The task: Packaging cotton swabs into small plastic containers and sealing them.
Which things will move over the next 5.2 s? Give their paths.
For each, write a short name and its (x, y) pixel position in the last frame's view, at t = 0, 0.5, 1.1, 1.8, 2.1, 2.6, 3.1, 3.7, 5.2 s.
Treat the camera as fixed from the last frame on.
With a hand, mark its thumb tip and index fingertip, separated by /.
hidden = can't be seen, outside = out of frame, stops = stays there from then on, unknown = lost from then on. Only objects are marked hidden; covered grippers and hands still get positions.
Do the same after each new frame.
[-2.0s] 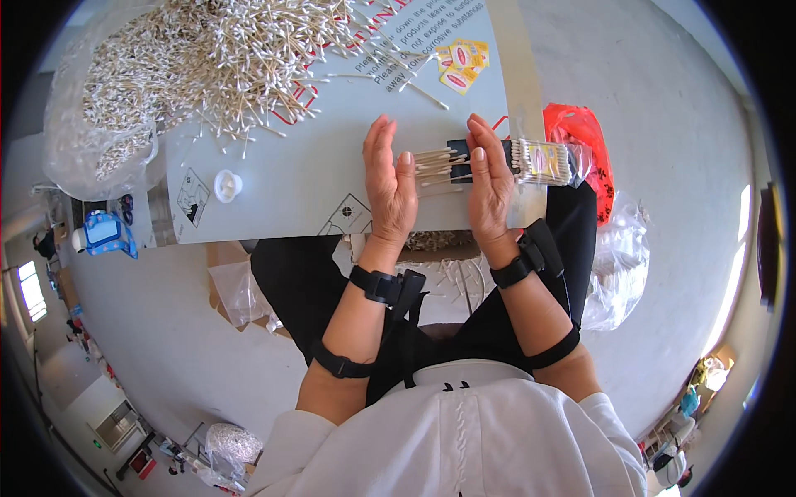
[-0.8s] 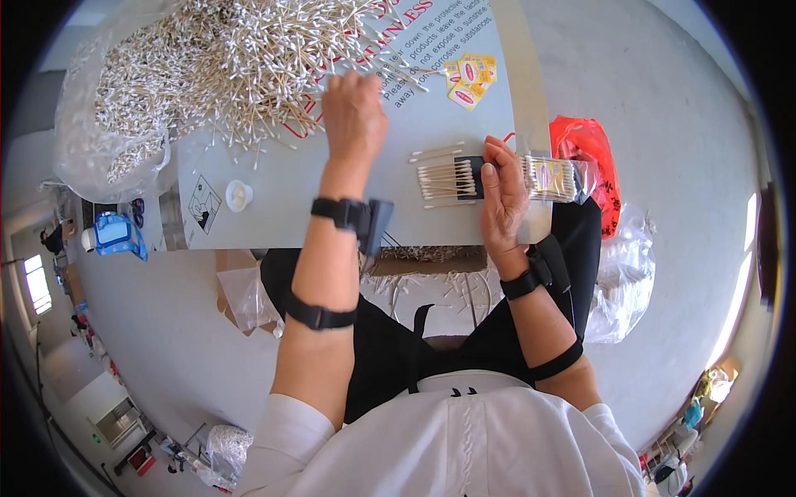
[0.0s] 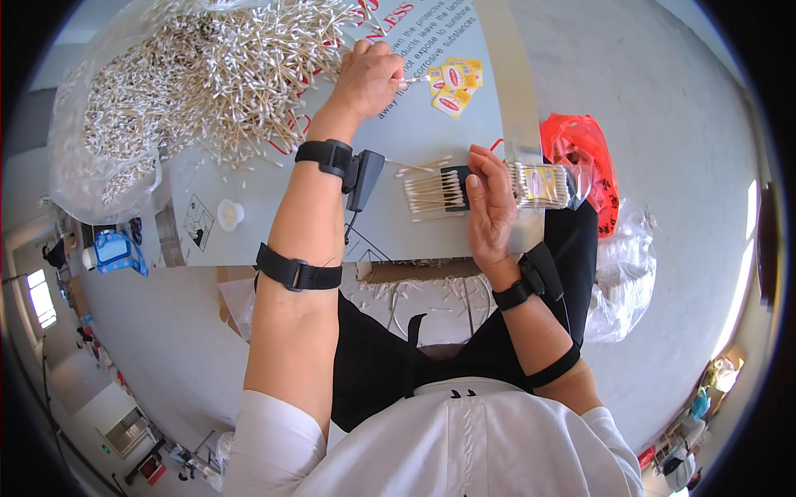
few loose cotton swabs: (408, 80) (412, 142) (426, 147) hidden hidden hidden hidden hidden hidden
left hand: (402, 84)/(397, 77) (401, 135)/(403, 121) (402, 149)/(404, 136) (405, 184)/(374, 143) (396, 173)/(382, 135) (430, 202)/(427, 189) (423, 204)/(423, 200) (424, 198)/(424, 189) (418, 195)/(421, 189)
right hand: (473, 177)/(473, 158) (475, 173)/(476, 156) (476, 170)/(478, 154) (485, 169)/(480, 142) (474, 164)/(470, 138) (455, 140)/(450, 123) (494, 146)/(480, 137) (466, 204)/(465, 204) (464, 194)/(465, 192)

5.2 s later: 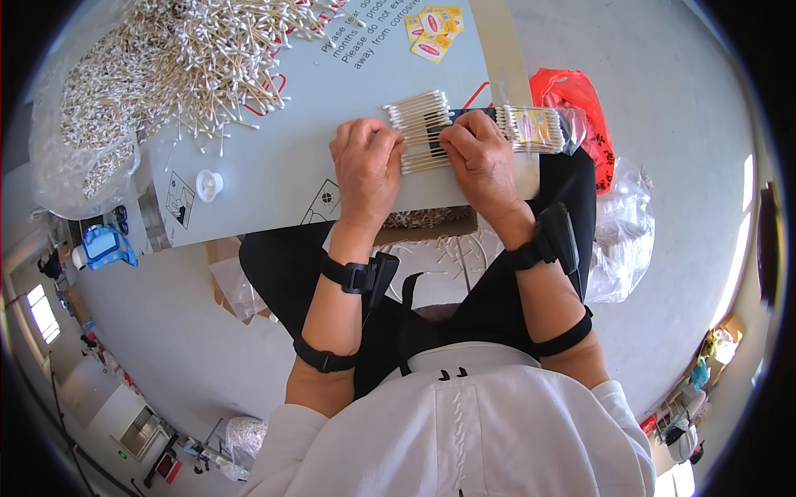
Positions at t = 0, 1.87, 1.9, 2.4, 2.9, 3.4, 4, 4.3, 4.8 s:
left hand: (398, 149)/(400, 141) (363, 109)/(368, 74) (364, 110)/(369, 75) (433, 172)/(397, 107) (441, 167)/(417, 105) (442, 145)/(417, 90) (451, 181)/(436, 114) (441, 169)/(434, 113) (425, 131)/(424, 131)
right hand: (447, 143)/(448, 141) (467, 102)/(456, 70) (461, 103)/(452, 71) unknown

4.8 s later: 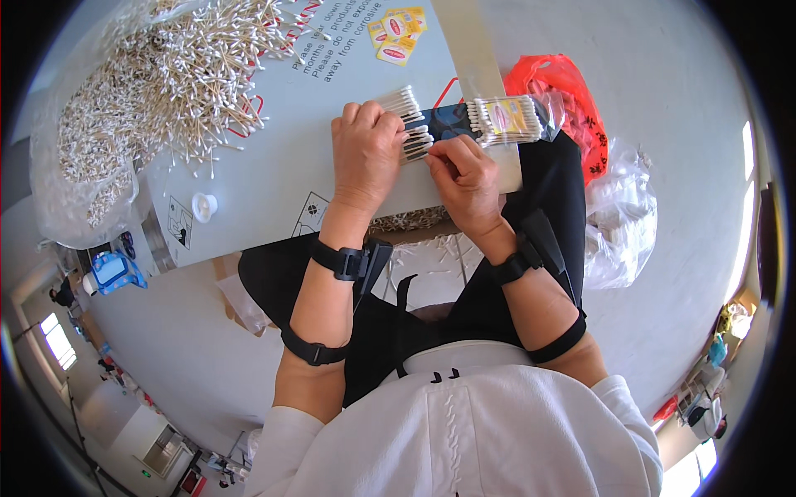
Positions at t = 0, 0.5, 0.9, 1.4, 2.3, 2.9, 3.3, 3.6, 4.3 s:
single cotton swab: hidden (408, 143) (410, 158) (410, 158) (416, 197) hidden hidden hidden hidden
left hand: (401, 134)/(399, 134) (401, 146)/(397, 143) (403, 162)/(397, 159) (405, 165)/(396, 166) (413, 205)/(406, 206) (391, 137)/(393, 140) (404, 169)/(406, 168) (403, 168)/(407, 167) (397, 153)/(401, 149)
right hand: (430, 159)/(435, 157) (427, 151)/(431, 141) (421, 164)/(423, 155) (418, 162)/(416, 144) (426, 193)/(422, 185) (450, 163)/(447, 161) (457, 157)/(454, 157) (456, 157)/(453, 156) (442, 172)/(448, 174)

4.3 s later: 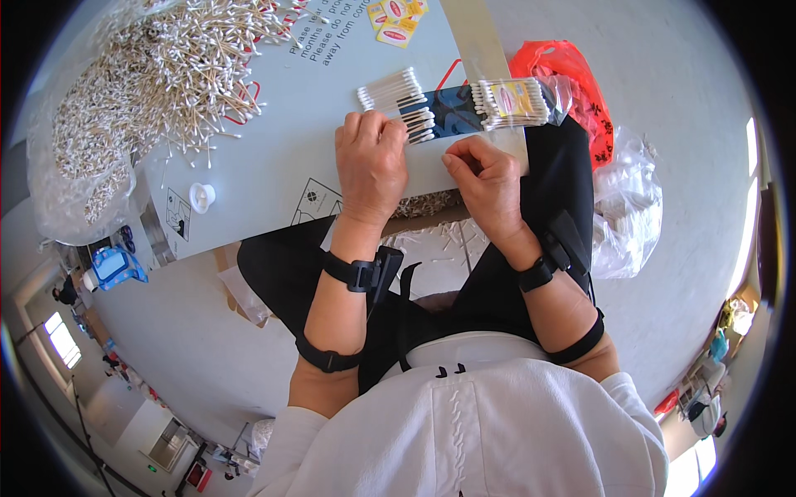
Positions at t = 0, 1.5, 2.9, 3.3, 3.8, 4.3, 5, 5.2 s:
row of cotton swabs: (398, 108) (398, 109) (391, 120) (391, 128) (401, 126) stops
left hand: (399, 137)/(403, 133) (399, 132)/(398, 132) (339, 98)/(332, 67) (348, 112)/(338, 81) (426, 149)/(374, 89) unknown
right hand: (446, 156)/(452, 158) (431, 168)/(426, 156) (409, 66)/(400, 50) (428, 91)/(414, 65) (450, 97)/(444, 77) (445, 143)/(442, 139) (442, 139)/(441, 132) (443, 138)/(440, 131)

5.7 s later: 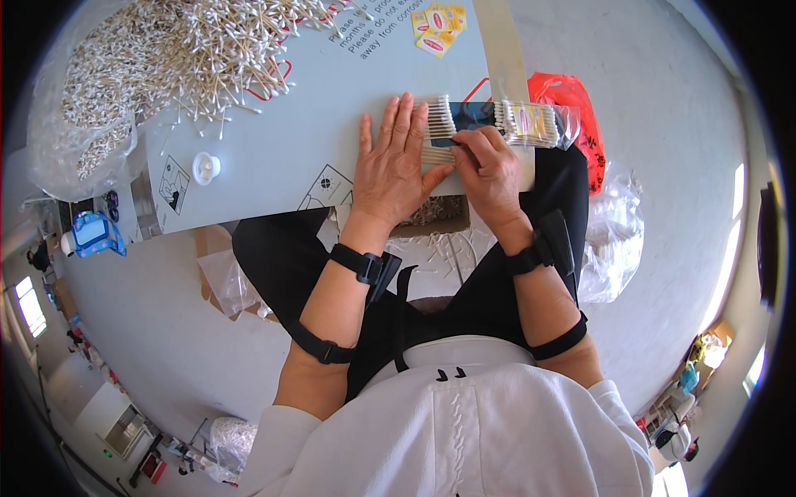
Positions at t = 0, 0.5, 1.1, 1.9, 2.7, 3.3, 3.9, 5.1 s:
row of cotton swabs: (428, 128) (428, 129) (428, 129) (428, 130) (432, 144) (430, 135) (457, 125) (472, 120)
right hand: (455, 150)/(456, 139) (454, 144)/(454, 134) (453, 134)/(452, 124) (448, 133)/(450, 121) (438, 78)/(436, 72) (463, 125)/(460, 97) (478, 106)/(472, 83) (521, 114)/(516, 88)

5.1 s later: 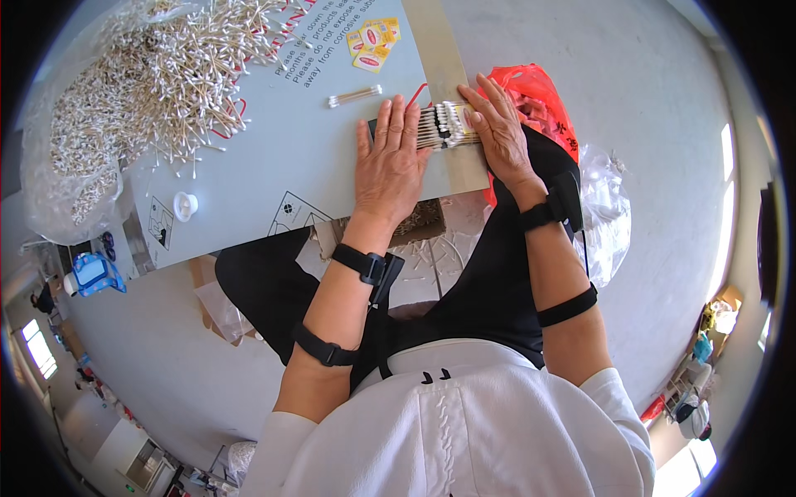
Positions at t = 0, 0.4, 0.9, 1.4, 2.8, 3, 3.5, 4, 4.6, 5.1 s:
left hand: (425, 148)/(413, 104) (434, 147)/(424, 103) (440, 146)/(428, 104) (425, 123)/(401, 87) (430, 160)/(430, 149) (432, 158)/(430, 149) (437, 150)/(434, 145) (438, 141)/(422, 115) (425, 114)/(418, 96) (407, 113)/(400, 88)

